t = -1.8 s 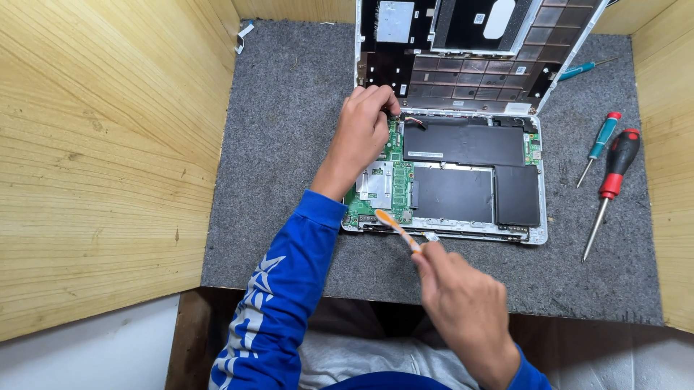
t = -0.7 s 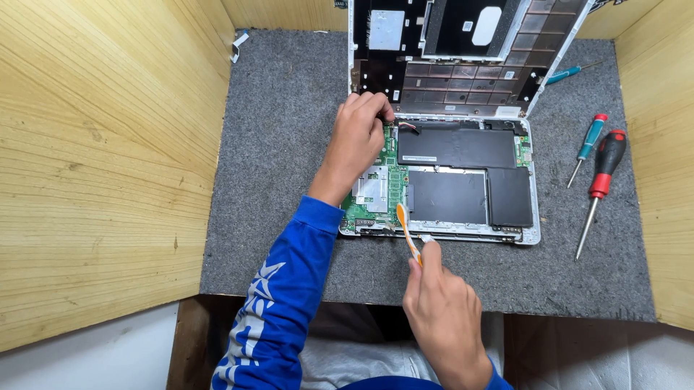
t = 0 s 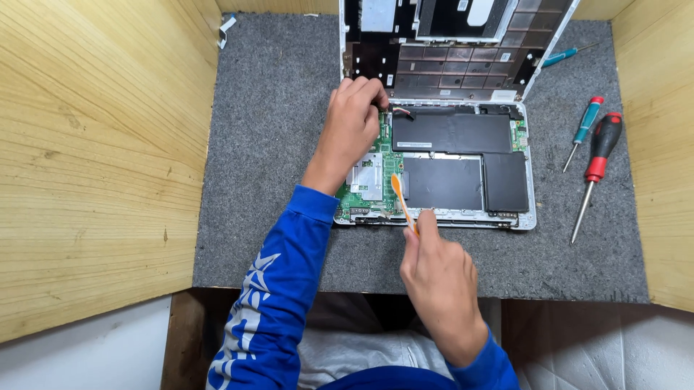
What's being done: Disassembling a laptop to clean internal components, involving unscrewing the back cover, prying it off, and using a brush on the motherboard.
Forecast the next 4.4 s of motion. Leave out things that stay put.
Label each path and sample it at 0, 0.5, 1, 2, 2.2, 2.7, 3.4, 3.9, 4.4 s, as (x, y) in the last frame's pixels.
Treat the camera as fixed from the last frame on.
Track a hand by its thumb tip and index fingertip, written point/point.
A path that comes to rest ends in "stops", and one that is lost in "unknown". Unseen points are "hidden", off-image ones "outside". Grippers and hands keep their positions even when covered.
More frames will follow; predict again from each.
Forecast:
orange and white toothbrush: (412, 225) (410, 241) (439, 227) (440, 231) (477, 239) (495, 234) (441, 239) (480, 229) (446, 212)
left hand: (364, 110)/(380, 110) (365, 110)/(381, 111) (372, 110)/(383, 109) (373, 110)/(384, 110) (373, 109)/(385, 110) (373, 110)/(384, 110) (377, 108)/(387, 109) (392, 111)/(394, 107) (397, 109)/(396, 108)
right hand: (410, 234)/(422, 240) (404, 250)/(416, 256) (440, 233)/(450, 238) (437, 241)/(452, 250) (470, 248)/(487, 259) (490, 242)/(505, 255) (437, 254)/(452, 262) (473, 239)/(488, 250) (442, 220)/(460, 231)

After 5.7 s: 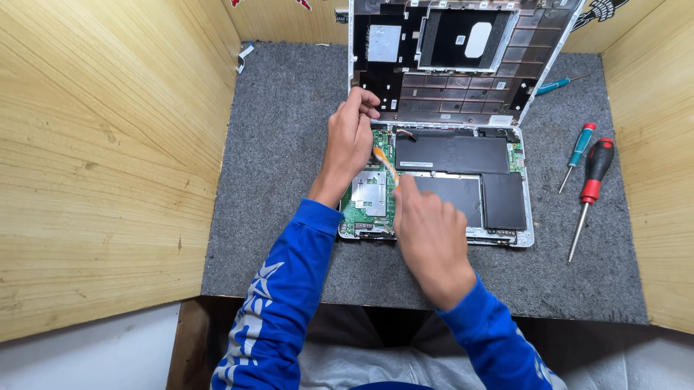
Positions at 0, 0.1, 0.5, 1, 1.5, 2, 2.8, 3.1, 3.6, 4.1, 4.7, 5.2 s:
orange and white toothbrush: (396, 182) (404, 200) (392, 200) (421, 188) (410, 185) (410, 179) (451, 156) (482, 163) (545, 171) (547, 183) stops
small teal screwdriver with red cap: (577, 155) (577, 155) (577, 155) (577, 155) (577, 155) (577, 155) (577, 155) (577, 155) (577, 155) (577, 155) (607, 133) (458, 134)
left hand: (360, 119)/(378, 107) (360, 118)/(379, 108) (361, 118)/(381, 112) (361, 118)/(381, 114) (361, 117)/(382, 115) (367, 118)/(383, 115) (387, 129)/(396, 117) (396, 142)/(397, 125) (405, 144)/(412, 134) (409, 138)/(412, 136) (407, 137)/(413, 130) (423, 137)/(431, 129)
right hand: (397, 193)/(404, 197) (402, 210)/(413, 214) (390, 207)/(401, 213) (422, 192)/(435, 200) (411, 191)/(421, 199) (412, 186)/(422, 198) (448, 159)/(461, 158) (477, 167)/(486, 170) (551, 209)/(539, 192) (609, 161)/(626, 144) (606, 143)/(641, 112) (446, 143)/(466, 129)

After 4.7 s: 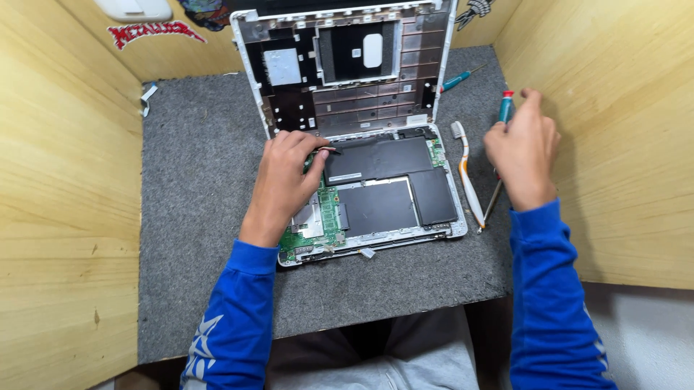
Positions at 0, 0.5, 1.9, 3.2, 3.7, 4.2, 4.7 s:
large red and black screwdriver: (498, 190) (498, 190) (484, 159) (495, 95) (551, 106) (485, 113) (393, 136)
small teal screwdriver with red cap: (504, 117) (367, 145) (494, 133) stops
left hand: (324, 154)/(328, 146) (332, 154)/(340, 144) (345, 165)/(352, 158) (400, 173)/(396, 154) (519, 164)/(522, 157) (411, 143)/(428, 130) (377, 176)/(386, 163)
right hand: (505, 127)/(527, 94) (357, 155)/(372, 139) (490, 127)/(524, 86) (520, 71)/(539, 53) (586, 84)/(587, 63) (506, 93)/(525, 64) (387, 124)/(419, 85)

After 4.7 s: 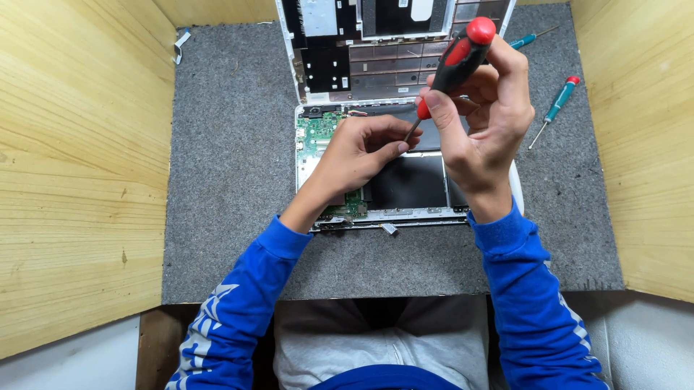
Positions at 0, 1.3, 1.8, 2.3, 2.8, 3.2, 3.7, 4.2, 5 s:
large red and black screwdriver: (432, 100) (417, 98) (409, 100) (424, 86) (442, 91) (409, 94) (414, 101) (402, 99) (408, 99)
left hand: (408, 146)/(420, 134) (397, 149)/(404, 143) (417, 71)/(457, 35) (467, 76)/(462, 35) (466, 83)/(501, 33) (476, 99)/(414, 69) (461, 98)/(417, 73) (437, 105)/(395, 72) (408, 99)/(435, 71)
right hand: (427, 86)/(473, 38) (399, 103)/(433, 73) (399, 103)/(421, 103) (407, 117)/(421, 106) (434, 119)/(437, 129) (404, 114)/(411, 105) (408, 117)/(405, 113) (385, 119)/(399, 69) (411, 117)/(406, 105)

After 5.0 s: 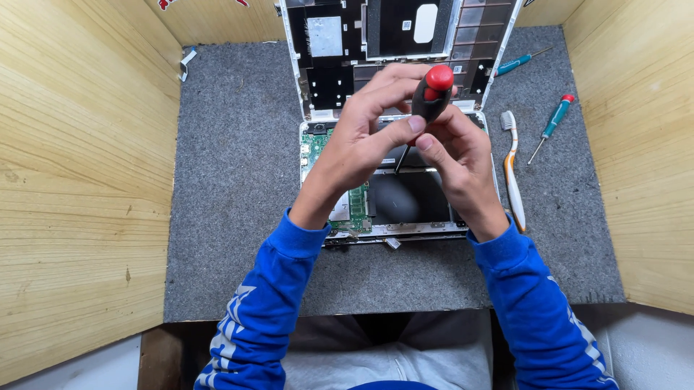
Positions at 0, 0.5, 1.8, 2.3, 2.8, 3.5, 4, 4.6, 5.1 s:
orange and white toothbrush: (510, 170) (510, 170) (510, 170) (510, 170) (510, 170) (522, 171) (445, 217) (429, 268) (427, 281)
large red and black screwdriver: (420, 121) (425, 121) (438, 119) (526, 95) (621, 152) (594, 185) stops
left hand: (422, 122)/(447, 96) (448, 137)/(425, 104) (434, 114)/(417, 85) (423, 128)/(441, 116) (273, 148)/(265, 145) (252, 156)/(248, 140) (392, 179)/(388, 122) (386, 170)/(385, 126) (384, 169)/(385, 128)
right hand: (421, 137)/(416, 125) (414, 154)/(421, 101) (408, 142)/(416, 132) (484, 95)/(488, 82) (619, 174)/(656, 130) (524, 194)/(534, 191) (454, 245)/(461, 254) (443, 289)/(451, 296) (437, 307)/(451, 313)

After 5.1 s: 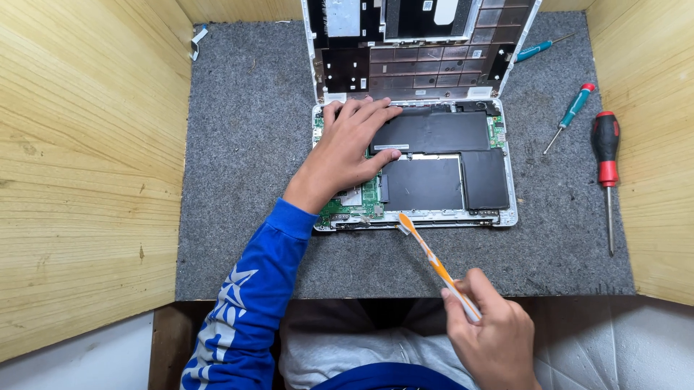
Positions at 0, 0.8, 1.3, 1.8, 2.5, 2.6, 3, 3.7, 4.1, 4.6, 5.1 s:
orange and white toothbrush: (439, 266) (572, 217) (577, 215) (583, 212) (583, 212) (583, 212) (583, 212) (583, 212) (583, 212) (583, 212) hidden
large red and black screwdriver: (607, 174) (607, 174) (607, 174) (607, 174) (608, 136) (632, 136) (526, 122) (547, 133) (528, 153) (528, 154) (531, 159)
left hand: (398, 153)/(400, 111) (406, 157)/(398, 103) (404, 152)/(405, 110) (401, 153)/(398, 117) (404, 150)/(401, 116) (406, 151)/(402, 116) (404, 151)/(403, 116) (432, 148)/(429, 123) (483, 198)/(490, 183) (480, 195)/(489, 190) (484, 199)/(485, 194)
right hand: (448, 293)/(462, 299) (570, 238)/(579, 247) (556, 109)/(594, 101) (633, 183)/(626, 166) (603, 140)/(629, 129) (618, 130)/(648, 114) (558, 100)/(524, 105) (574, 116)/(555, 96) (520, 154)/(521, 135) (522, 157)/(524, 135) (513, 170)/(519, 149)

